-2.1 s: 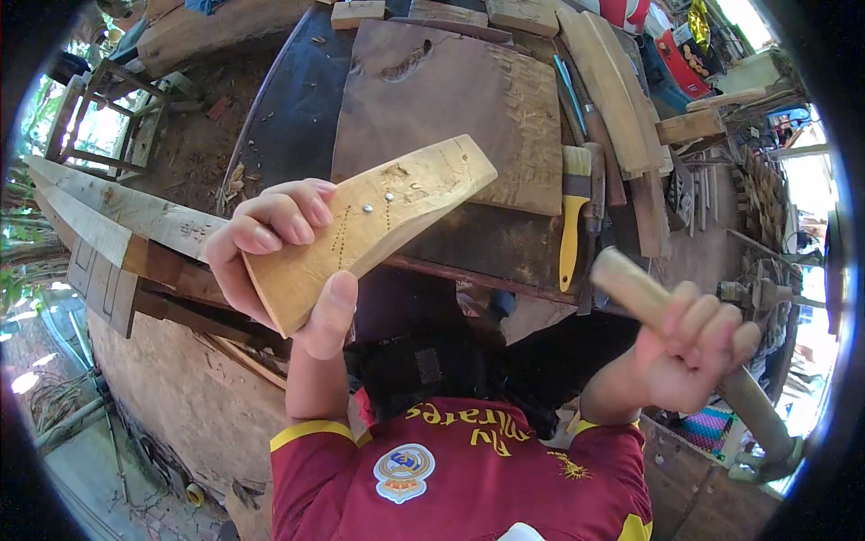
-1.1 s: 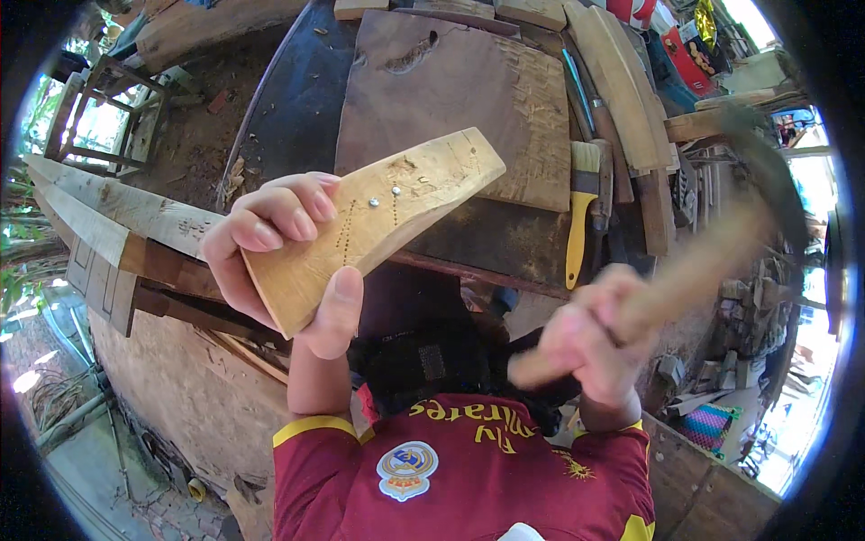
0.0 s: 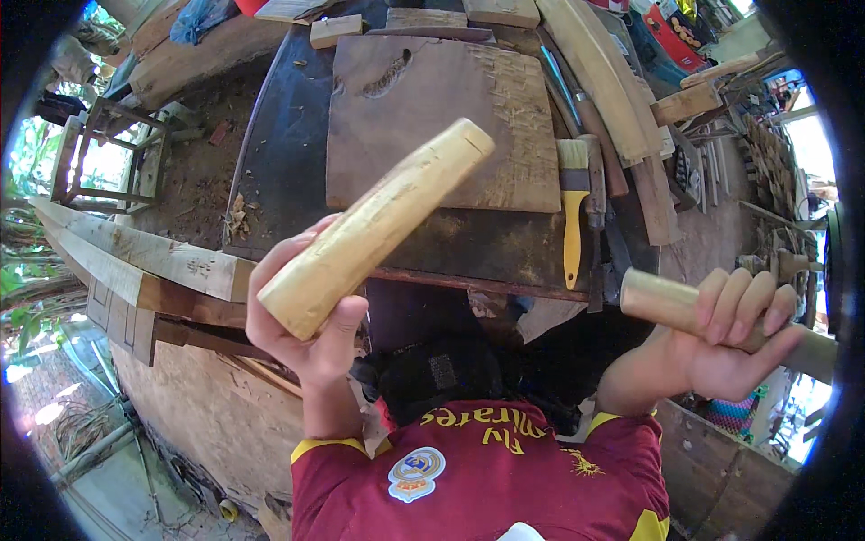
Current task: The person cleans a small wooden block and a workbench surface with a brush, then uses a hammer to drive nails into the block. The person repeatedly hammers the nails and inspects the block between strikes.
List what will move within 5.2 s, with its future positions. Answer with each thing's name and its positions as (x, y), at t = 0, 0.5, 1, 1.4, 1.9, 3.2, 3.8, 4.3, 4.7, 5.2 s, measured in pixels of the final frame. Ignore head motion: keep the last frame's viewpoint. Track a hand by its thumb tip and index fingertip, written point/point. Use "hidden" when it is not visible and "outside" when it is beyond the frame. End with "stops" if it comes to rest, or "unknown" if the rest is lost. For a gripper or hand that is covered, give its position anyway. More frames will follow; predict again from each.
light wooden block: (378, 223) (388, 216) (389, 217) (389, 207) (403, 196) (398, 195) (402, 191) (409, 189) (440, 209) (442, 206)
claw hammer with wooden handle: (750, 331) (621, 199) (717, 280) (709, 245) (739, 374) (558, 199) (725, 318) (583, 224) (727, 350) (562, 239)
left hand: (366, 303)/(293, 237) (377, 287)/(308, 231) (378, 286)/(311, 231) (351, 265)/(292, 218) (331, 236)/(308, 207) (338, 229)/(324, 218) (338, 225)/(324, 214) (383, 246)/(328, 216) (373, 248)/(358, 259) (354, 234)/(370, 263)
right hand: (797, 332)/(766, 321) (577, 262)/(595, 267) (668, 301)/(642, 280) (671, 328)/(631, 301) (750, 456)/(766, 383) (573, 261)/(553, 272) (696, 364)/(643, 298) (594, 290)/(569, 297) (718, 389)/(691, 321) (563, 314)/(551, 320)

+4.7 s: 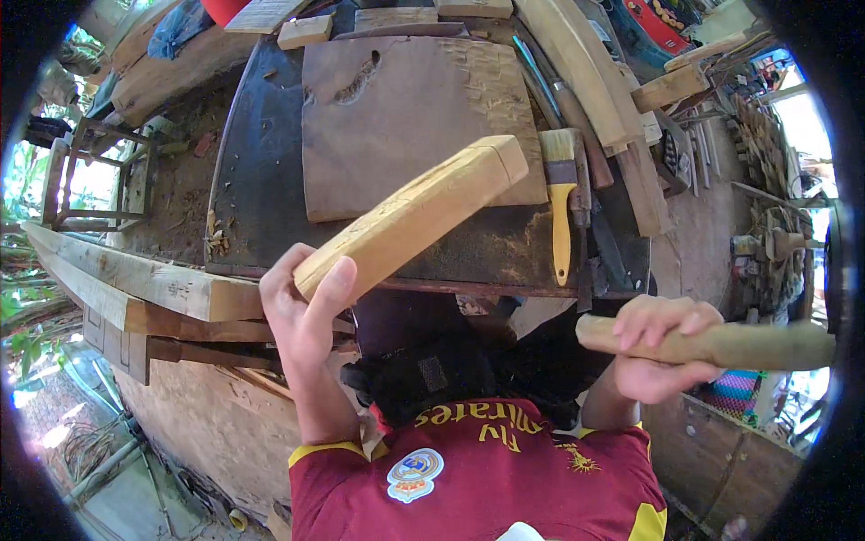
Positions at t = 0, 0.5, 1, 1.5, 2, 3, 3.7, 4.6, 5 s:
light wooden block: (412, 214) (414, 210) (444, 222) (418, 204) (429, 196) (414, 111) stops
claw hammer with wooden handle: (723, 345) (546, 235) (713, 356) (561, 234) (620, 228) (519, 92) (553, 125) stops
yellow-handled paintbrush: (560, 200) (560, 200) (560, 200) (560, 200) (560, 200) (560, 200) (551, 208) (539, 279) (397, 257)
left hand: (347, 258)/(336, 269) (329, 244)/(349, 271) (397, 283)/(367, 264) (334, 253)/(387, 276) (357, 253)/(341, 234) (453, 254)/(442, 221) (411, 271)/(395, 209) (439, 302)/(429, 288) (407, 307)/(405, 303)
right hand: (713, 386)/(683, 317) (550, 314)/(538, 319) (685, 396)/(660, 329) (549, 299)/(541, 308) (596, 283)/(591, 292) (500, 138)/(518, 138) (553, 251)/(563, 259) (586, 370)/(606, 335) (424, 273)/(430, 247)

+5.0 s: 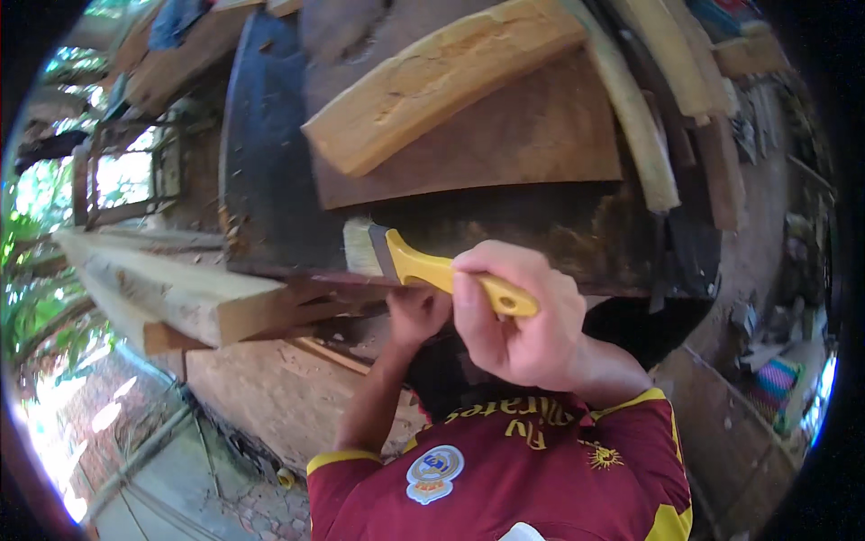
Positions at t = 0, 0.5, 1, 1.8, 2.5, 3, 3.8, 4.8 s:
yellow-handled paintbrush: (426, 268) (657, 271) (655, 253) (536, 302) (667, 262) (657, 337) (660, 348) (657, 296)
left hand: (453, 285)/(451, 280) (438, 278)/(437, 277) (431, 276)/(432, 271) (435, 277)/(429, 258) (431, 267)/(428, 269) (426, 264)/(425, 270) (431, 265)/(428, 270) (436, 261)/(433, 264)
right hand: (461, 284)/(468, 254) (717, 299)/(715, 288) (699, 306)/(708, 284) (544, 338)/(568, 325) (707, 295)/(710, 284) (703, 365)/(699, 356) (702, 378)/(700, 362) (650, 339)/(693, 327)

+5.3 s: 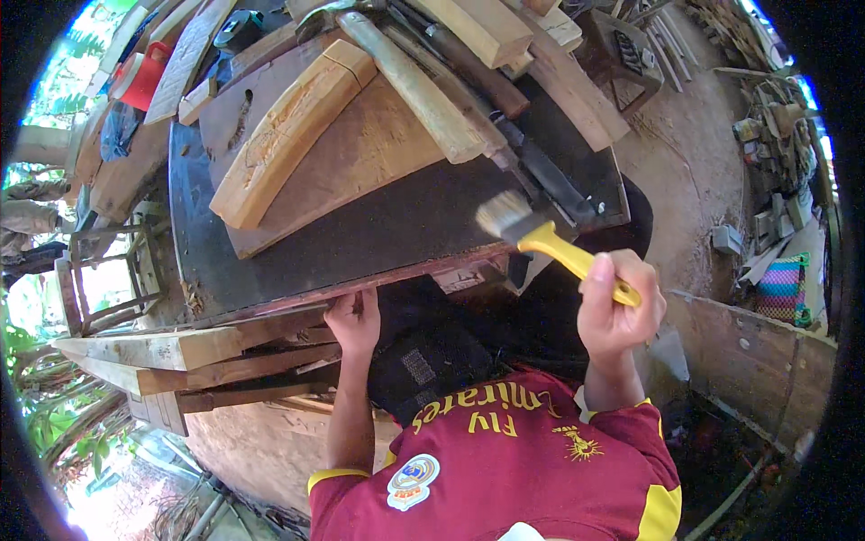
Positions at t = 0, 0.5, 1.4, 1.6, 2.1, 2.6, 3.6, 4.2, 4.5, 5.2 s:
yellow-handled paintbrush: (551, 245) (557, 278) (582, 275) (560, 272) (565, 268) (582, 264) (574, 165) (578, 173) (578, 172) (578, 165)
left hand: (366, 279)/(363, 285) (364, 276)/(362, 301) (361, 278)/(361, 288) (361, 281)/(360, 284) (362, 281)/(361, 283) (365, 279)/(362, 280) (463, 350)/(446, 316) (423, 365)/(407, 349) (415, 353)/(405, 340) (406, 365)/(393, 355)
right hand: (589, 257)/(603, 263) (598, 285)/(606, 281) (629, 279)/(629, 280) (613, 268)/(610, 272) (626, 263)/(620, 266) (622, 255)/(624, 260) (606, 195)/(617, 191) (592, 207)/(607, 200) (591, 200)/(607, 193) (575, 172)/(591, 167)

